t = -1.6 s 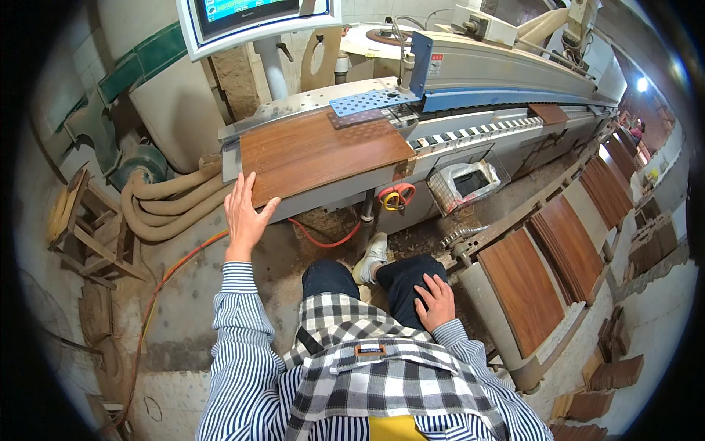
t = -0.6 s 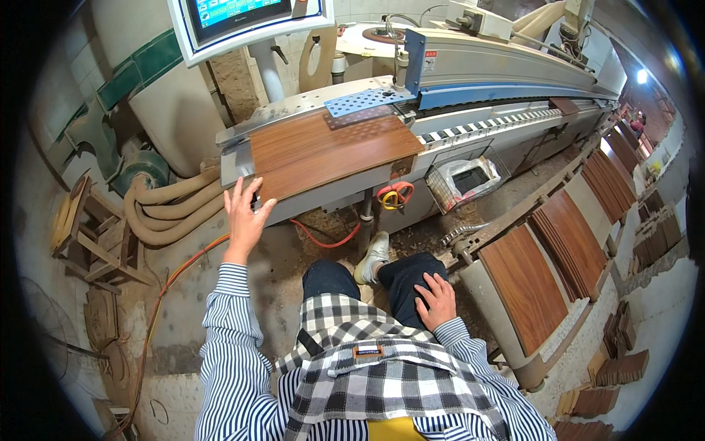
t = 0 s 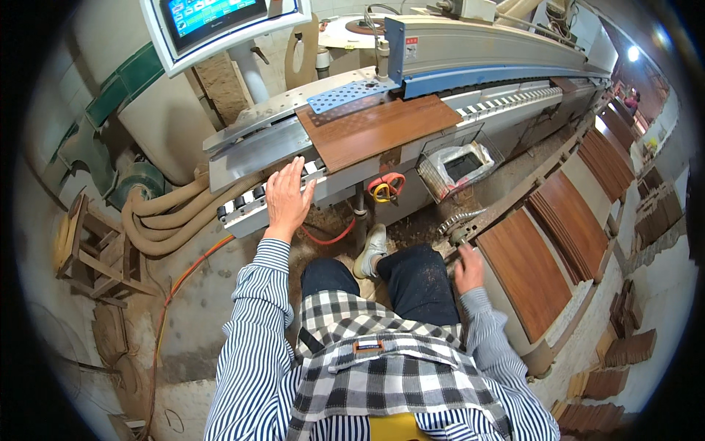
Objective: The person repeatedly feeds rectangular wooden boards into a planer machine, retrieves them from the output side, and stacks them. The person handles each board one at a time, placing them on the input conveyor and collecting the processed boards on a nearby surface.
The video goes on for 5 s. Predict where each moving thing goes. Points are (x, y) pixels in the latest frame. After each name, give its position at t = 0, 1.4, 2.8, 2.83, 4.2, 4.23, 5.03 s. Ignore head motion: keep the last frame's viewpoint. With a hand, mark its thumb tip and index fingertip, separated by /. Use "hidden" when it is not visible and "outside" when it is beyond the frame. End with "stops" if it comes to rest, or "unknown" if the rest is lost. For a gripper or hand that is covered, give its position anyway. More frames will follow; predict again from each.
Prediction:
brown wooden board: (524, 270) (514, 278) (270, 153) (268, 152) (349, 125) (354, 124) (522, 93)
left hand: (313, 183)/(301, 159) (304, 182)/(294, 159) (264, 209)/(241, 187) (264, 208)/(240, 187) (269, 200)/(248, 176) (273, 198)/(251, 174) (317, 181)/(303, 151)
right hand: (457, 264)/(460, 248) (497, 306)/(487, 303) (450, 260)/(458, 244) (461, 275)/(470, 257) (467, 292)/(474, 275) (467, 291)/(474, 275) (469, 263)/(475, 249)

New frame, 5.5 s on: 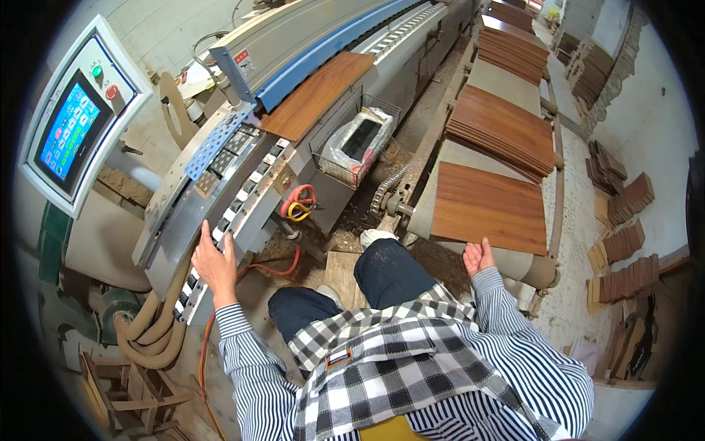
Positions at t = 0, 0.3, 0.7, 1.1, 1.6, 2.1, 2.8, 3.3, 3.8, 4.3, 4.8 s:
brown wooden board: (490, 208) (487, 213) (476, 215) (394, 197) (208, 249) (212, 219) (192, 227) (183, 236) (176, 238) (177, 244) (194, 228)
brown wooden board: (504, 125) (504, 125) (504, 125) (504, 125) (504, 125) (504, 125) (503, 123) (491, 133) (491, 138) (492, 139) (479, 164)
stack of brown wooden boards: (501, 133) (501, 133) (501, 133) (501, 133) (501, 133) (501, 133) (500, 127) (487, 132) (485, 136) (485, 137) (474, 154)
left hand: (227, 237)/(204, 222) (227, 235)/(204, 220) (228, 241)/(205, 223) (287, 291)/(252, 264) (233, 308)/(202, 297) (194, 291)/(169, 283) (148, 301)/(144, 299) (140, 307)/(136, 314) (139, 312)/(133, 316) (138, 319)/(133, 321) (142, 308)/(141, 311)
right hand: (482, 238)/(470, 244) (474, 240)/(464, 246) (492, 241)/(487, 243) (446, 234)/(439, 224) (270, 230)/(264, 237) (420, 244)/(415, 245) (505, 118)/(512, 111) (508, 101)/(520, 112) (507, 104)/(513, 115) (509, 106)/(511, 117) (494, 123)/(504, 137)

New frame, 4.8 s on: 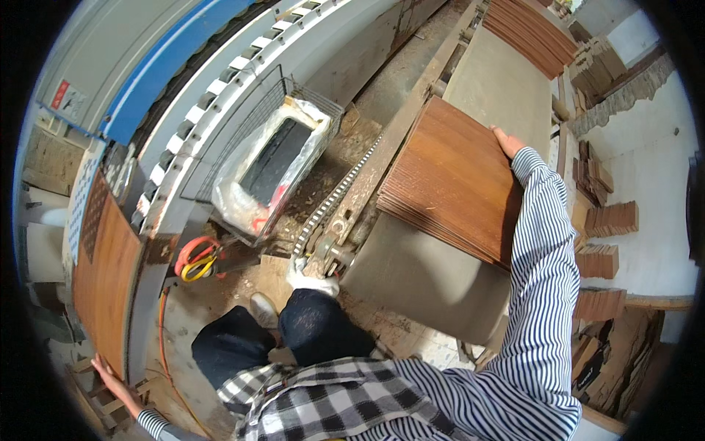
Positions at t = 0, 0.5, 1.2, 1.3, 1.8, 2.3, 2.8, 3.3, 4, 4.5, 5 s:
brown wooden board: (107, 276) (95, 370) (96, 406) (96, 406) (94, 314) hidden hidden hidden hidden hidden hidden
brown wooden board: (457, 174) (427, 211) (473, 234) (473, 234) (445, 265) (429, 258) (166, 368) (106, 334) (96, 322) (96, 320) (96, 326)
stack of brown wooden boards: (453, 185) (402, 294) outside stops
brown wooden board: hidden hidden hidden hidden outside outside outside outside (457, 266) (457, 237) (436, 262)
left hand: (93, 362)/(94, 354) (99, 349)/(97, 338) (127, 348)/(107, 336) (127, 348)/(108, 335) (132, 303)/(107, 290) (147, 319)/(115, 305) (209, 397)/(164, 378) (138, 355)/(116, 346) (131, 343)/(108, 337) (130, 342)/(108, 335) (129, 351)/(111, 342)
right hand: (490, 125)/(497, 141) (469, 148)/(478, 144) (395, 293)/(397, 285) (425, 280)/(413, 278) (426, 275)/(410, 282) (469, 288)/(467, 283) (273, 316)/(266, 305) (226, 315)/(216, 294) (381, 240)/(364, 224) (455, 255)/(439, 258) (443, 279)/(422, 280)

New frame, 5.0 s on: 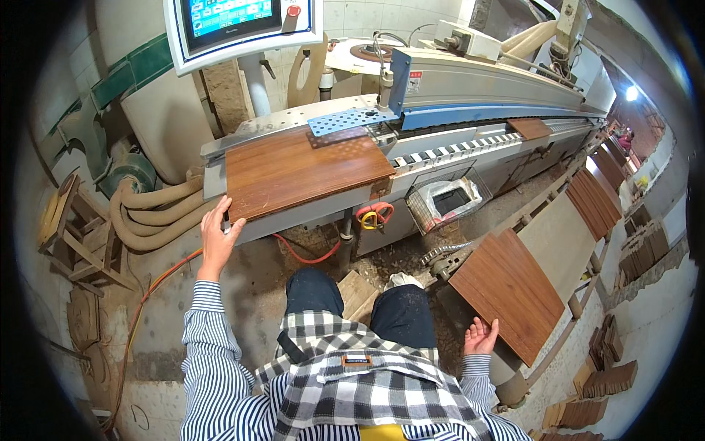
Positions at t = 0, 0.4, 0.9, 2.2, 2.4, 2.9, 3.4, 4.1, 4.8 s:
brown wooden board: (308, 169) (312, 170) (328, 167) (561, 127) stops
brown wooden board: (506, 297) (506, 297) (506, 297) (336, 220) (302, 201) (300, 170) (303, 171) stops
left hand: (243, 222)/(229, 201) (245, 220)/(232, 198) (265, 213)/(250, 188) (291, 284)/(270, 246) (265, 256)/(243, 229) (261, 215)/(234, 189) (253, 219)/(229, 194) (253, 219)/(230, 194) (240, 221)/(228, 199)
right hand: (499, 320)/(483, 320) (511, 323)/(498, 321) (520, 331)/(512, 329) (402, 238)/(397, 234) (379, 219)/(365, 215) (462, 270)/(467, 250) (470, 290)/(471, 276) (496, 312)/(484, 316) (507, 320)/(494, 322)

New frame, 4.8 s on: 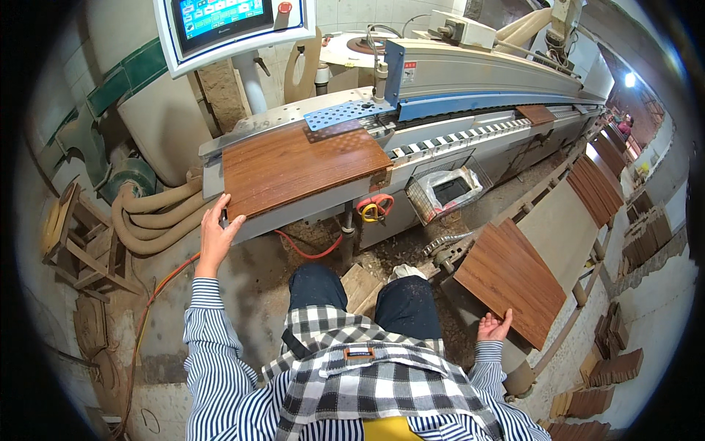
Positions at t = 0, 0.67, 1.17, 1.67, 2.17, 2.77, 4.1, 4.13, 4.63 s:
brown wooden board: (305, 165) (339, 157) (529, 113) stops
brown wooden board: (509, 284) (508, 285) (506, 288) (422, 216) (308, 185) (313, 162) stops
brown wooden board: hidden hidden hidden (523, 285) (523, 285) (524, 279) (509, 284) stops
left hand: (241, 219)/(228, 197) (285, 201)/(269, 178) (312, 202)/(303, 176) (323, 273)/(305, 232) (268, 242)/(241, 217) (269, 208)/(243, 188) (262, 212)/(241, 189) stops
right hand: (512, 309)/(499, 311) (519, 315)/(512, 314) (515, 323)/(512, 321) (461, 270)/(458, 262) (376, 221)/(366, 212) (474, 267)/(477, 248) (496, 304)/(483, 309) (497, 305)/(484, 309) (503, 310)/(491, 313)

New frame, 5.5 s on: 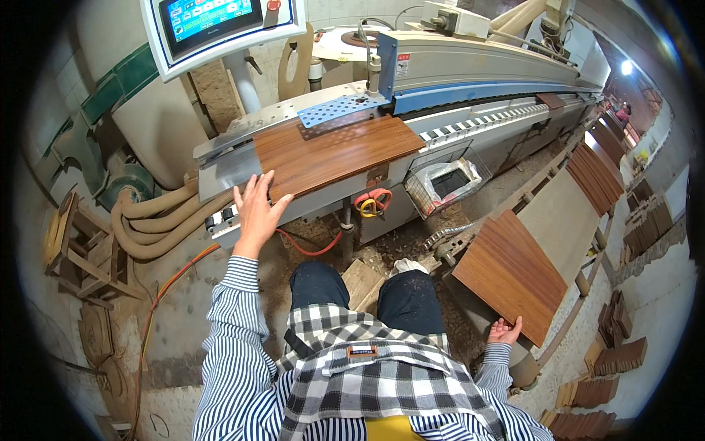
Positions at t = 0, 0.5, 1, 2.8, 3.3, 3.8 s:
brown wooden board: (336, 151) (387, 141) stops
brown wooden board: (509, 280) (504, 281) (381, 213) (294, 171) stops
left hand: (289, 197)/(270, 173) (313, 204)/(297, 175) (316, 281)/(295, 239) (341, 343)/(337, 316) (348, 321)/(342, 291) (95, 347)/(43, 283)
right hand: (522, 317)/(512, 316) (511, 320)/(509, 318) (433, 256)/(428, 247) unknown

